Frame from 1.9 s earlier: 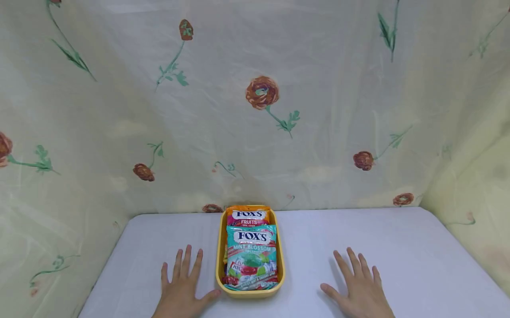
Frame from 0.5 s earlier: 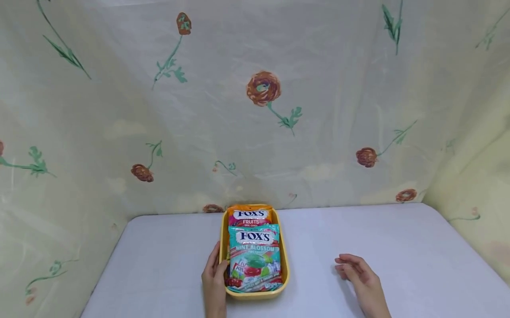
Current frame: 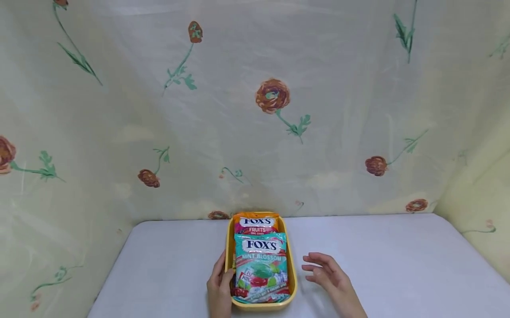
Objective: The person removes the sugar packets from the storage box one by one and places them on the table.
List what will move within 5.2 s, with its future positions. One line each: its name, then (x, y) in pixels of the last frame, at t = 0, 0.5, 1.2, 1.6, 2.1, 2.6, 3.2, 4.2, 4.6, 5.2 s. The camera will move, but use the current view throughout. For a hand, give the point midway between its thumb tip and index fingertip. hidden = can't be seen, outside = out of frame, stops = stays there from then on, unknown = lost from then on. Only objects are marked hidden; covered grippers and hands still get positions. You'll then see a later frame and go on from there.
teal Fox's Mint Blossom candy packets: (261, 268) (261, 268) (261, 268) (260, 266) (257, 266) (253, 262) (253, 261) (257, 257) (263, 252) (273, 244)
right hand: (316, 253) (304, 249) (279, 253) (272, 253) (274, 251) (274, 253) (273, 253) (280, 240) (285, 237) (295, 231)

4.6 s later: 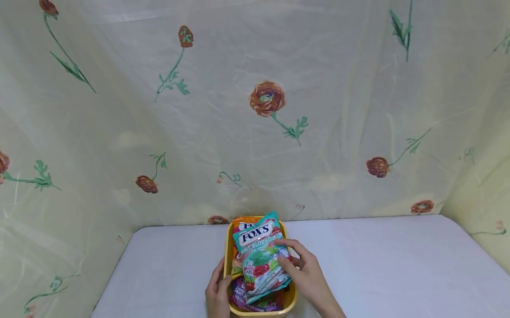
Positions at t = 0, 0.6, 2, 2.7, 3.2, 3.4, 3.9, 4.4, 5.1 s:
teal Fox's Mint Blossom candy packets: (263, 257) (273, 249) (293, 240) (299, 239) (304, 237) (306, 237) (310, 236) (316, 235) (322, 238)
right hand: (285, 241) (295, 235) (313, 228) (320, 226) (326, 225) (328, 224) (333, 224) (339, 222) (342, 224)

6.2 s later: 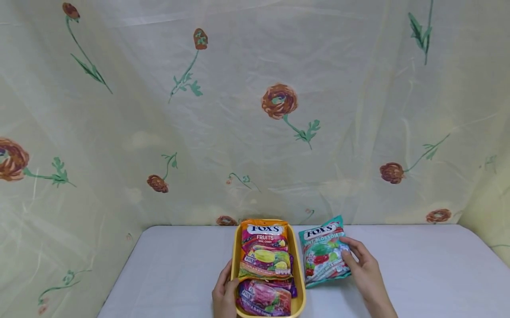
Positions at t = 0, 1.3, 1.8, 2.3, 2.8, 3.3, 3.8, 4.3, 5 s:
right hand: (345, 236) (347, 247) (346, 249) (359, 243) (359, 250) (354, 251) (340, 242) (325, 242) (306, 243)

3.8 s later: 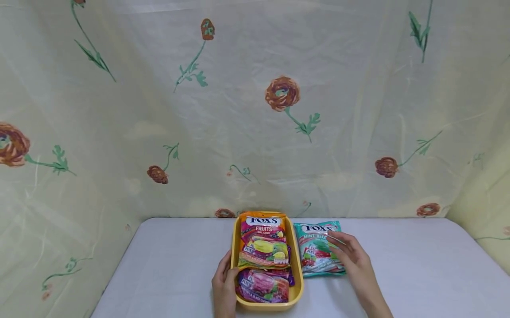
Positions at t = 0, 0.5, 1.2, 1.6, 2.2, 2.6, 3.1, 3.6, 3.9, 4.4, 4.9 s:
right hand: (337, 233) (322, 234) (304, 234) (297, 234) (290, 233) (280, 235) (284, 234) (288, 232) (281, 231) stops

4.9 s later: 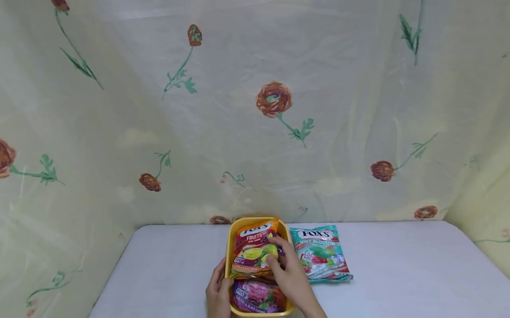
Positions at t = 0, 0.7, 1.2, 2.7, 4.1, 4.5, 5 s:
orange Fox's Fruits candy packets: (256, 249) (257, 249) (261, 249) (280, 237) (304, 230) (312, 229) (318, 228)
right hand: (277, 240) (277, 243) (283, 240) (306, 227) (330, 222) (338, 221) (345, 219)

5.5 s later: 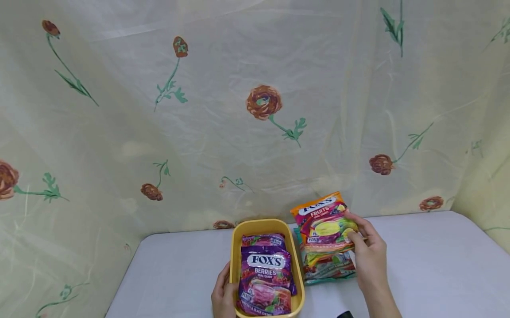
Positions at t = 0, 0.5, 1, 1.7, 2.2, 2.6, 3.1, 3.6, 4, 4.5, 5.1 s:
orange Fox's Fruits candy packets: (326, 225) (334, 225) (342, 226) (351, 229) (358, 231) (362, 234) (368, 238) (372, 243) (374, 247) stops
right hand: (352, 215) (361, 215) (370, 215) (377, 217) (382, 221) (388, 223) (391, 228) (395, 233) (399, 238) (397, 243) (403, 242)

